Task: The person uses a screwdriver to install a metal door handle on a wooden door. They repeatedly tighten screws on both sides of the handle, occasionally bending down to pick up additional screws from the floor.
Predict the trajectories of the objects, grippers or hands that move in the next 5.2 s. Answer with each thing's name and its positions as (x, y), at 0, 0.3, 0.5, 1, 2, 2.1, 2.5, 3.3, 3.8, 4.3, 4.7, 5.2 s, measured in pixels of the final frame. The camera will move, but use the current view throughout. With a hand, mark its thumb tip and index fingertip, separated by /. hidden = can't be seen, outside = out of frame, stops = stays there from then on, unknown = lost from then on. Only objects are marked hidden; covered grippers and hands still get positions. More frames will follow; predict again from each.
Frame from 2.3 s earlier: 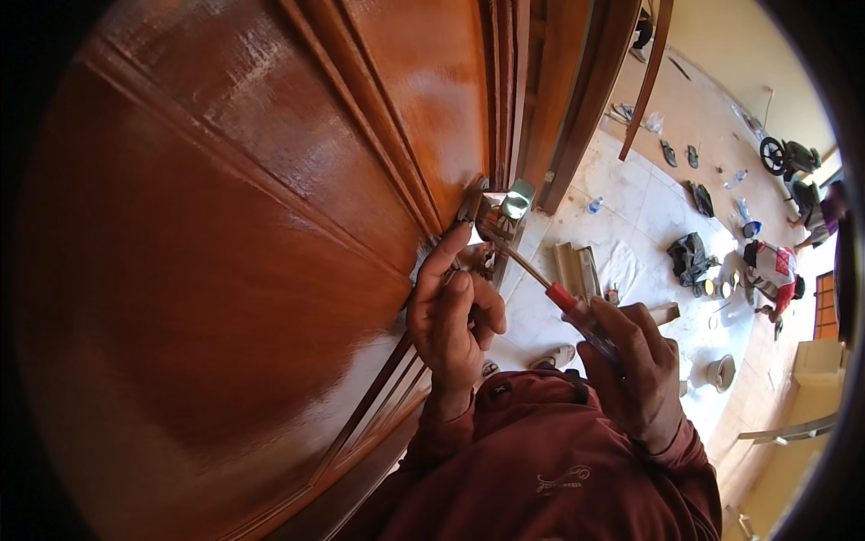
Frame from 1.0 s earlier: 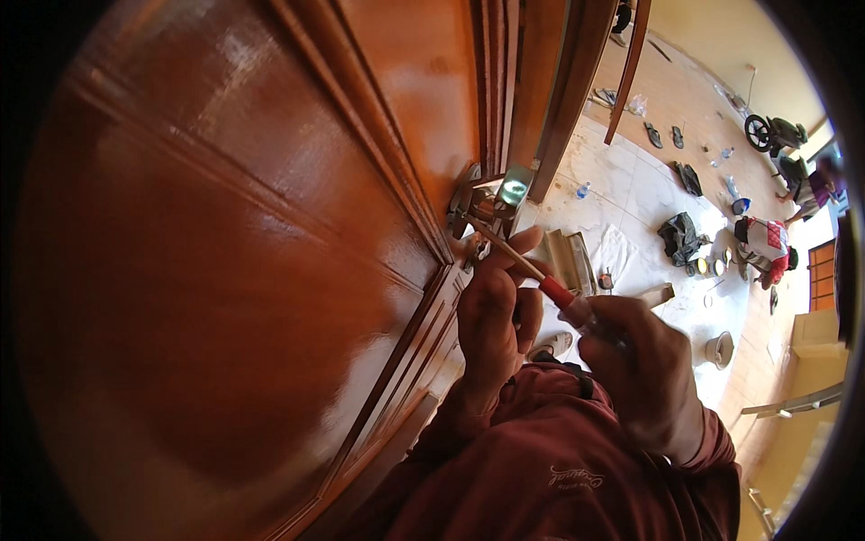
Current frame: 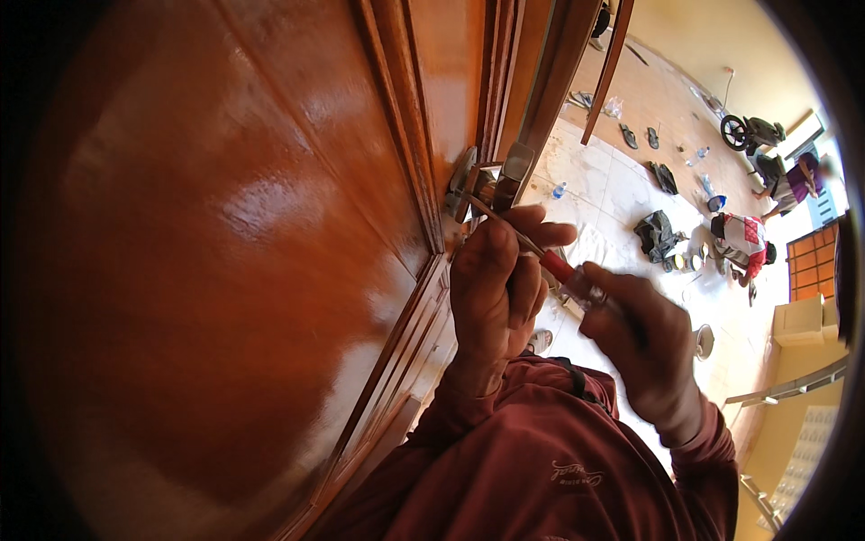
left hand: (492, 224)/(535, 221) (488, 232)/(533, 226) (495, 226)/(538, 220) (497, 234)/(539, 225) (494, 228)/(542, 227) (487, 235)/(533, 234) (479, 231)/(526, 235) (487, 236)/(545, 236) (486, 232)/(537, 233) (484, 230)/(532, 236) (483, 228)/(534, 232) (493, 240)/(542, 242)
right hand: (593, 321)/(591, 270) (590, 336)/(588, 281) (614, 296)/(588, 269) (596, 334)/(611, 252) (594, 321)/(583, 271) (577, 351)/(573, 279) (572, 344)/(562, 285) (614, 344)/(568, 306) (613, 327)/(601, 262) (591, 326)/(601, 261) (607, 299)/(589, 263) (606, 314)/(598, 258)

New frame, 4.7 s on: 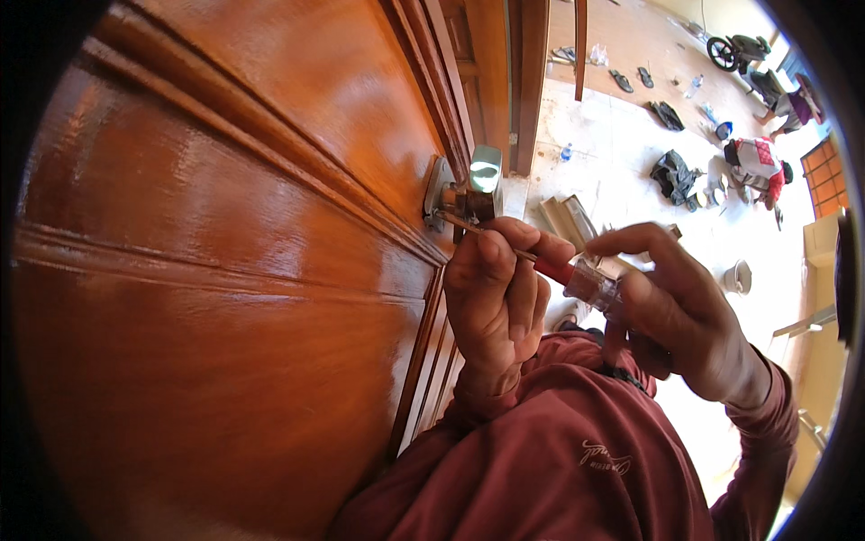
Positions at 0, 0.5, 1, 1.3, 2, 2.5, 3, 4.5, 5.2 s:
screwdriver with red and clear handle: (554, 269) (552, 271) (549, 272) (549, 275) (551, 274) (536, 287) (542, 282) (550, 276) (545, 269)
left hand: (472, 242)/(528, 233) (486, 253)/(539, 243) (482, 254)/(536, 240) (475, 254)/(527, 245) (477, 242)/(529, 235) (467, 254)/(523, 241) (470, 247)/(521, 240) (481, 255)/(526, 248) (473, 244)/(522, 241)
right hand: (620, 296)/(598, 252) (621, 313)/(606, 246) (595, 360)/(601, 256) (593, 348)/(593, 257) (593, 361)/(572, 292) (579, 355)/(568, 275) (601, 319)/(582, 269) (599, 326)/(583, 263) (616, 318)/(580, 267)

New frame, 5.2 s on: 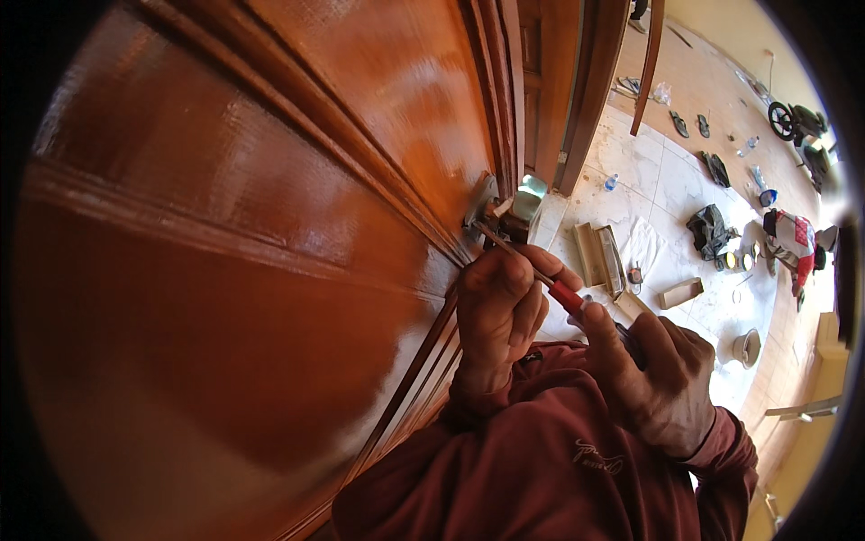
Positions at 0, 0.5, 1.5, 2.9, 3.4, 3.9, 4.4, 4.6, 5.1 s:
screwdriver with red and clear handle: (565, 296) (564, 289) (628, 342) (620, 406) (605, 397) (586, 315) (578, 290) (578, 284) (581, 278)
small metal screw: hidden hidden hidden (557, 389) (547, 375) (499, 258) (485, 230) (480, 230) (490, 200)
left hand: (505, 258)/(550, 265) (506, 256)/(548, 267) (520, 360)/(525, 345) (551, 399)/(560, 380) (546, 386)/(549, 364) (502, 276)/(512, 265) (492, 246)/(502, 245) (490, 249)/(498, 247) (548, 272)/(577, 243)
right hand: (617, 357)/(596, 303) (643, 312)/(595, 297) (677, 374)/(638, 352) (641, 427)/(647, 401) (638, 420)/(624, 399) (618, 360)/(621, 322) (610, 344)/(613, 302) (611, 332)/(612, 292) (639, 294)/(607, 288)

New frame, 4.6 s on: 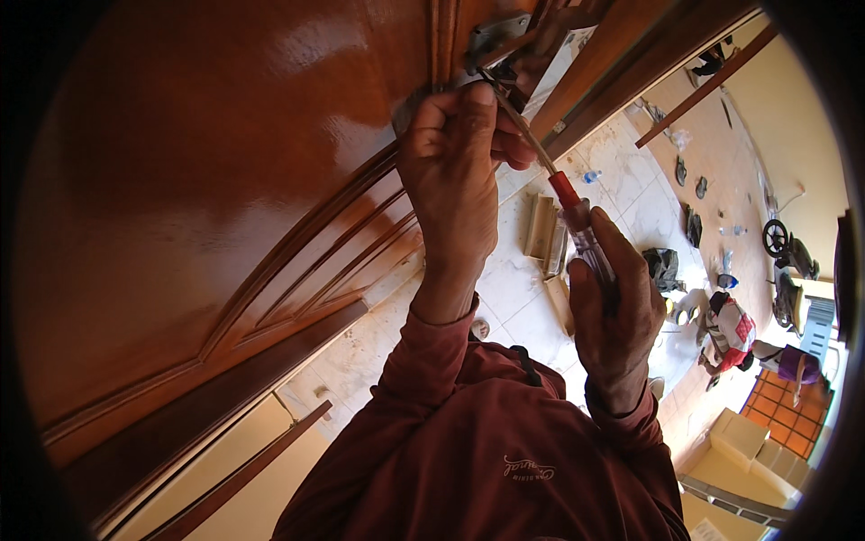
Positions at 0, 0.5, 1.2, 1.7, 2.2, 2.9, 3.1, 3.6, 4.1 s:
screwdriver with red and clear handle: (564, 189) (570, 184) (574, 176) (569, 178) (569, 167) (562, 174) (578, 163) (572, 161) (569, 164)
small metal screw: (482, 73) (501, 67) (495, 66) (499, 65) (494, 62) (494, 68) (506, 62) (498, 63) (494, 68)
left hand: (486, 93)/(492, 105) (540, 151)/(582, 143) (540, 138)/(571, 138) (543, 139)/(573, 137) (541, 138)/(570, 132) (535, 134)/(555, 128) (541, 136)/(569, 135) (546, 133)/(568, 128) (543, 131)/(560, 128)
right hand: (577, 265)/(604, 211) (630, 231)/(587, 218) (631, 238)/(612, 204) (634, 232)/(583, 208) (631, 230)/(578, 216) (585, 252)/(611, 204) (607, 245)/(605, 210) (640, 231)/(587, 207) (639, 214)/(579, 206)

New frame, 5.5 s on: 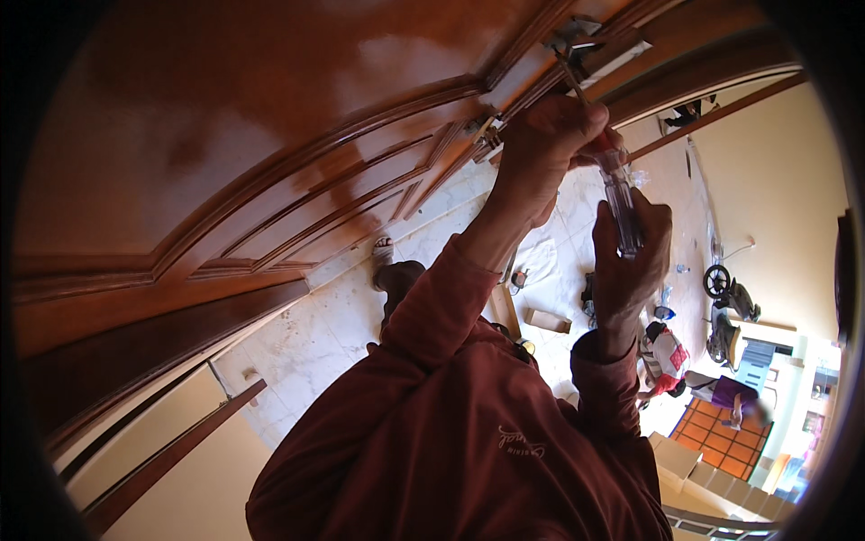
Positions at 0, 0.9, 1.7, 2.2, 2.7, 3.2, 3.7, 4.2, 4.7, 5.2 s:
screwdriver with red and clear handle: (603, 141) (599, 140) (556, 289) (597, 318) (552, 285) (488, 299) (506, 288) stops
left hand: (596, 110)/(605, 117) (561, 88)/(567, 97) (510, 32)/(513, 36) (442, 13)/(435, 17) (507, 240)/(501, 238) (489, 248)/(487, 249) (479, 250)/(477, 248) (481, 250)/(478, 249) (479, 251)/(478, 248) (493, 243)/(490, 244)
right hand: (612, 202)/(633, 189) (607, 200)/(633, 178) (563, 324)/(558, 309) (599, 330)/(588, 327) (544, 280)/(543, 288) (484, 293)/(481, 300) (503, 278)/(498, 286) stops

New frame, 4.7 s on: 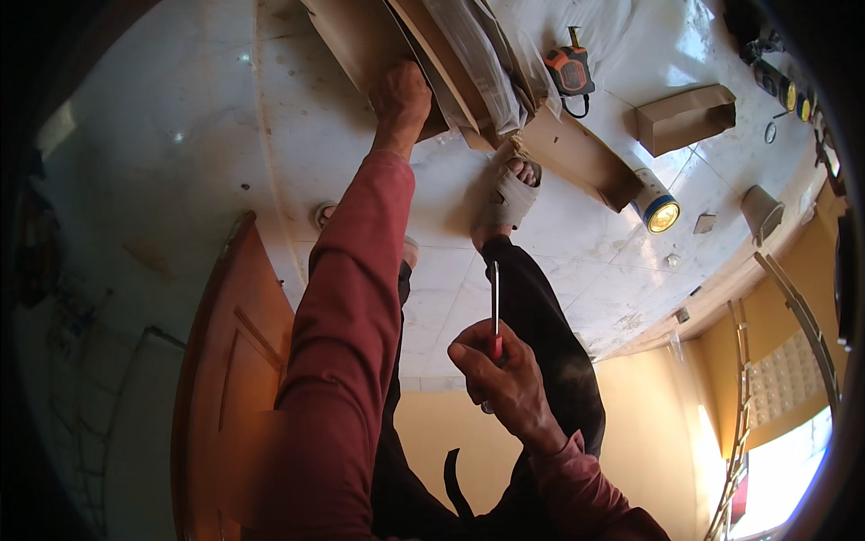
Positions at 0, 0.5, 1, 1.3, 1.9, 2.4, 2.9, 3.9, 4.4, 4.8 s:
screwdriver with red and clear handle: (496, 346) (496, 348) (513, 346) (525, 482) outside outside outside hidden hidden hidden
left hand: (412, 80)/(404, 74) (405, 66)/(403, 70) (368, 389)/(377, 376) outside outside unknown
right hand: (457, 349)/(463, 353) (460, 351)/(465, 353) (508, 354)/(509, 336) (536, 503)/(536, 474) outside outside outside unknown

